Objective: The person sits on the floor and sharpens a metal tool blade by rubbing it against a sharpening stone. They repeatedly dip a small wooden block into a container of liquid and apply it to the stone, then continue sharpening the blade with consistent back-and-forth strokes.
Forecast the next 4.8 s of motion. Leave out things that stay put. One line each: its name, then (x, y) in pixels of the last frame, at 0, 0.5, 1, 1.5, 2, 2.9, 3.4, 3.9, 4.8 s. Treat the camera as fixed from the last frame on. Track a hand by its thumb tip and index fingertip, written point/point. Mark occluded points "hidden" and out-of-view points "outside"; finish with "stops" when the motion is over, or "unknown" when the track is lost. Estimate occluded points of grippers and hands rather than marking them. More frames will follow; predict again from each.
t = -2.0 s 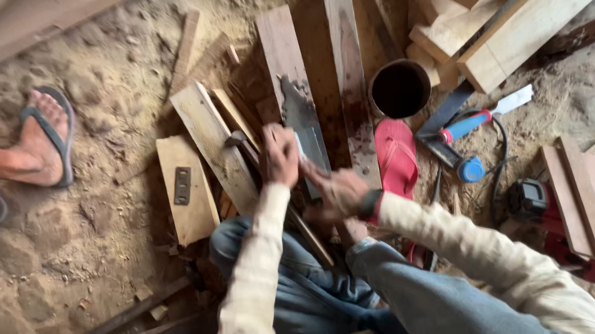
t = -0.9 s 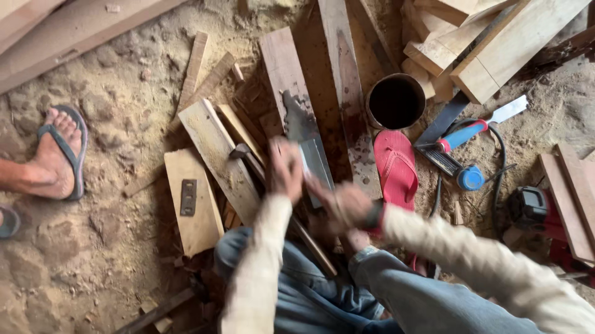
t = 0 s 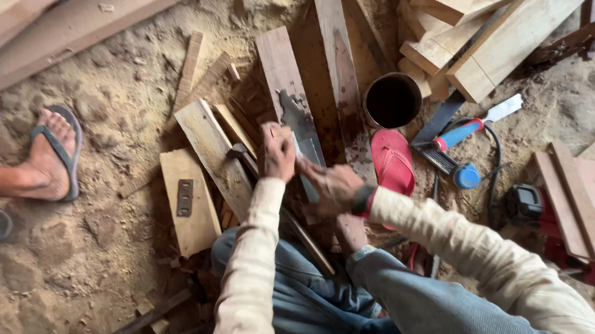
wooden block holder with metal planer blade: (288, 145) (294, 153) (294, 163) (295, 170) (297, 175) (284, 138) (286, 138) (295, 152) (286, 144)
left hand: (288, 135)/(273, 124) (293, 142)/(277, 128) (295, 154)/(285, 144) (298, 164)/(284, 152) (297, 167)/(289, 159) (285, 129)/(273, 120) (286, 126)/(280, 122) (297, 147)/(277, 134) (290, 133)/(279, 123)
right hand: (308, 214)/(304, 156) (312, 219)/(306, 162) (314, 230)/(308, 172) (316, 238)/(307, 179) (313, 242)/(305, 182) (304, 203)/(296, 144) (307, 205)/(298, 146) (321, 216)/(313, 168) (311, 210)/(304, 158)

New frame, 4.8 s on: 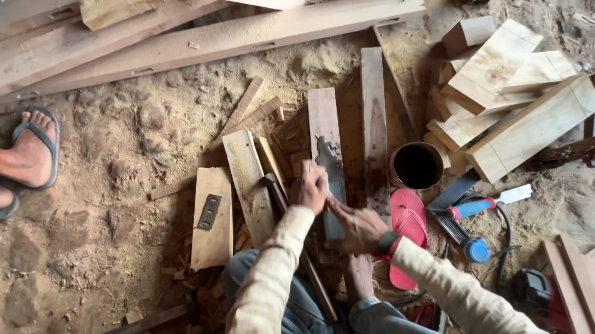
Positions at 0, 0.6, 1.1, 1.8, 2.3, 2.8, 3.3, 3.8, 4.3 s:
wooden block holder with metal planer blade: (320, 180) (321, 209) (326, 219) (323, 195) (323, 188) (319, 176) (320, 175) (319, 175) (323, 180)
left hand: (324, 171)/(316, 160) (325, 204)/(315, 189) (330, 215)/(321, 200) (327, 187)/(320, 180) (324, 184)/(314, 171) (323, 170)/(310, 157) (321, 174)/(312, 164) (320, 169)/(310, 158) (324, 169)/(304, 151)
right hand: (331, 248)/(335, 196) (328, 280)/(331, 221) (340, 291)/(334, 229) (333, 268)/(332, 211) (331, 260)/(335, 204) (329, 247)/(332, 190) (329, 250)/(334, 189) (321, 242)/(330, 182) (327, 247)/(333, 188)

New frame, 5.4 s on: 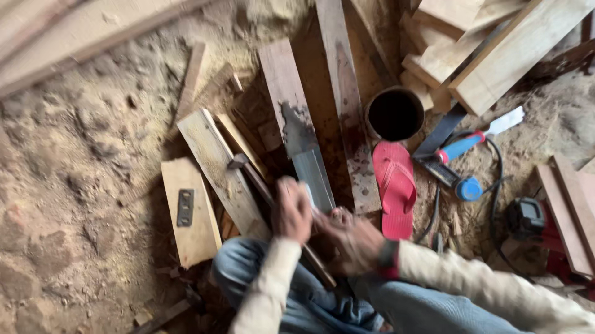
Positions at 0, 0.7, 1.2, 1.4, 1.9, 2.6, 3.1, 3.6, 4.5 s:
wooden block holder with metal planer blade: (303, 198) (295, 171) (296, 173) (302, 186) (299, 190) (299, 162) (295, 159) (295, 153) (302, 162)
left hand: (304, 191)/(295, 182) (295, 165)/(285, 158) (296, 165)/(285, 159) (304, 177)/(296, 169) (302, 186)/(294, 178) (299, 155)/(294, 148) (295, 157)/(282, 144) (295, 153)/(284, 142) (304, 157)/(285, 143)
right hand: (324, 270)/(311, 206) (316, 243)/(308, 180) (316, 238)/(311, 182) (322, 253)/(314, 196) (325, 260)/(313, 200) (316, 228)/(312, 171) (315, 225)/(306, 170) (316, 225)/(310, 166) (325, 235)/(319, 177)

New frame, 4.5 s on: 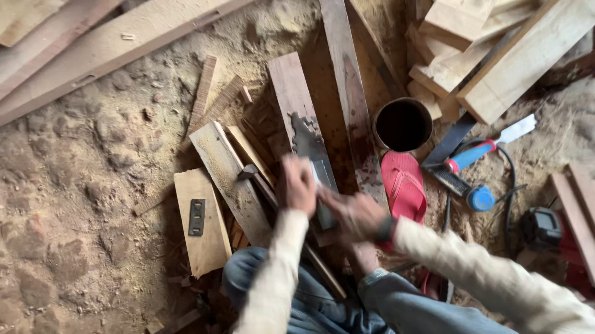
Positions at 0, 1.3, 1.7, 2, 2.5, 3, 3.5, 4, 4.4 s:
wooden block holder with metal planer blade: (308, 175) (318, 221) (314, 208) (298, 151) (285, 174) (287, 192) (308, 192) (311, 190) (318, 196)
left hand: (309, 171)/(291, 157) (320, 208)/(310, 198) (313, 201)/(302, 190) (298, 143)/(270, 128) (275, 157)/(266, 142) (278, 178)/(271, 165) (291, 189)/(282, 176) (302, 194)/(293, 185) (308, 200)/(300, 187)
right hand: (331, 247)/(325, 190) (340, 282)/(325, 221) (329, 272)/(322, 212) (317, 211)/(309, 159) (317, 187)/(307, 168) (321, 199)/(312, 184) (323, 179)/(313, 161) (328, 171)/(316, 157) (335, 172)/(323, 163)

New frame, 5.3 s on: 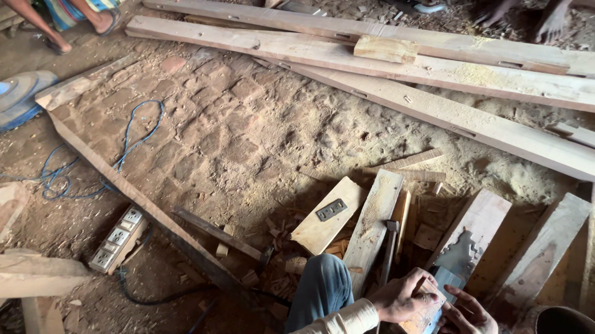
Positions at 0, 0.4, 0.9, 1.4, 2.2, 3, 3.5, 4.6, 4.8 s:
wooden block holder with metal planer blade: (425, 308) (427, 308) (415, 308) (415, 309) (415, 290) (422, 279) (424, 287) (428, 300) (424, 300)
left hand: (436, 299)/(432, 284) (437, 296)/(430, 278) (430, 294)/(425, 278) (427, 293)/(420, 273) (422, 272)/(418, 254) (424, 261)/(423, 245) (430, 272)/(430, 257) (438, 288)/(438, 270) (436, 284)/(438, 268)
right hand: (448, 306)/(449, 292) (455, 307)/(458, 293) (441, 311)/(446, 292) (439, 322)/(440, 304) (420, 318)/(419, 316) (441, 299)/(447, 275) (448, 293)/(451, 275) (455, 303)/(458, 291) (455, 303)/(458, 291)

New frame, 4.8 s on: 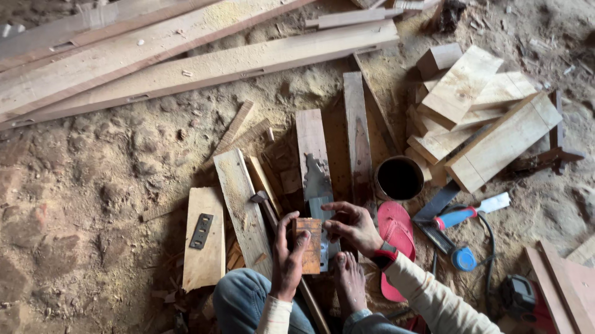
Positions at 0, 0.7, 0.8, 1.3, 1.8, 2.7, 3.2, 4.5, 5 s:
wooden block holder with metal planer blade: (310, 245) (305, 241) (303, 242) (298, 238) (297, 233) (312, 240) (296, 232) (298, 221) (304, 241)
left hand: (305, 230)/(298, 213) (301, 233)/(292, 215) (297, 231)/(289, 213) (290, 225)/(282, 208) (288, 224)/(278, 207) (297, 220)/(323, 208) (282, 220)/(288, 212) (302, 218)/(291, 209) (304, 230)/(295, 220)
right hand: (328, 222)/(324, 209) (327, 222)/(321, 207) (328, 224)/(321, 207) (326, 244)/(319, 220) (329, 247)/(320, 217) (334, 279)/(337, 263) (337, 257)/(334, 260) (324, 284)/(316, 239) (326, 305)/(312, 257)

